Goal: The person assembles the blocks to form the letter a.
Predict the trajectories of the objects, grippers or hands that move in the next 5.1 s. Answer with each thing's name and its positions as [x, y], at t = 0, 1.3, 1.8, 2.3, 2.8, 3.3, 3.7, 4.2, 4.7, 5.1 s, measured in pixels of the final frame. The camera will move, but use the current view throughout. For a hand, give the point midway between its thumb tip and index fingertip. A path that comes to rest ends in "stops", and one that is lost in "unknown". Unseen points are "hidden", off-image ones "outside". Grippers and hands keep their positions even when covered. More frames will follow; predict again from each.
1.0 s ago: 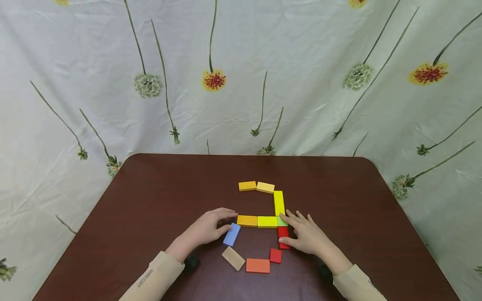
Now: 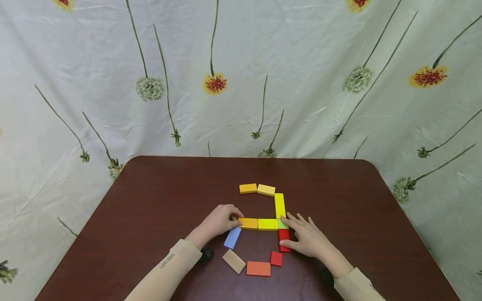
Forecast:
left hand: [233, 221] [233, 221] [225, 239] [227, 263] [229, 262] [228, 246] [226, 237] unknown

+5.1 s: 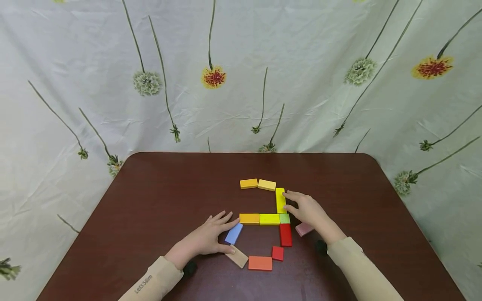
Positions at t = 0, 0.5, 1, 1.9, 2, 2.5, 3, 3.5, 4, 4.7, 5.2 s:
right hand: [274, 201] [269, 200] [269, 200] [274, 206] [275, 210] [275, 219] stops

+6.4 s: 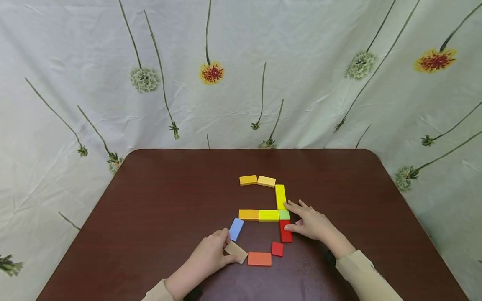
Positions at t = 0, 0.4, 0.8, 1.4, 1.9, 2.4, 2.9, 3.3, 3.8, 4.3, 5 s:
left hand: [225, 252] [226, 253] [227, 254] [227, 254] [223, 239] [229, 229] [229, 230] unknown

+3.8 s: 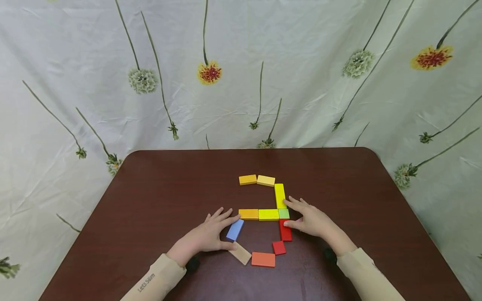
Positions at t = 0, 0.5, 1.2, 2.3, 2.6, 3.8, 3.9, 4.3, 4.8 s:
right hand: [274, 213] [268, 245] [267, 250] [256, 262] [256, 264] [255, 262] [255, 255] [281, 222] [292, 222]

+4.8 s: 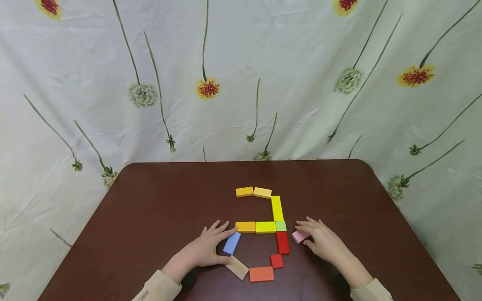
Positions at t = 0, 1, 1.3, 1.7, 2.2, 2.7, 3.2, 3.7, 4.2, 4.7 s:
pink rectangular block: [300, 236] [300, 258] [297, 264] stops
right hand: [290, 234] [290, 260] [286, 267] [284, 270] [284, 271] [284, 269] [285, 268] [283, 268] [283, 268] [281, 244]

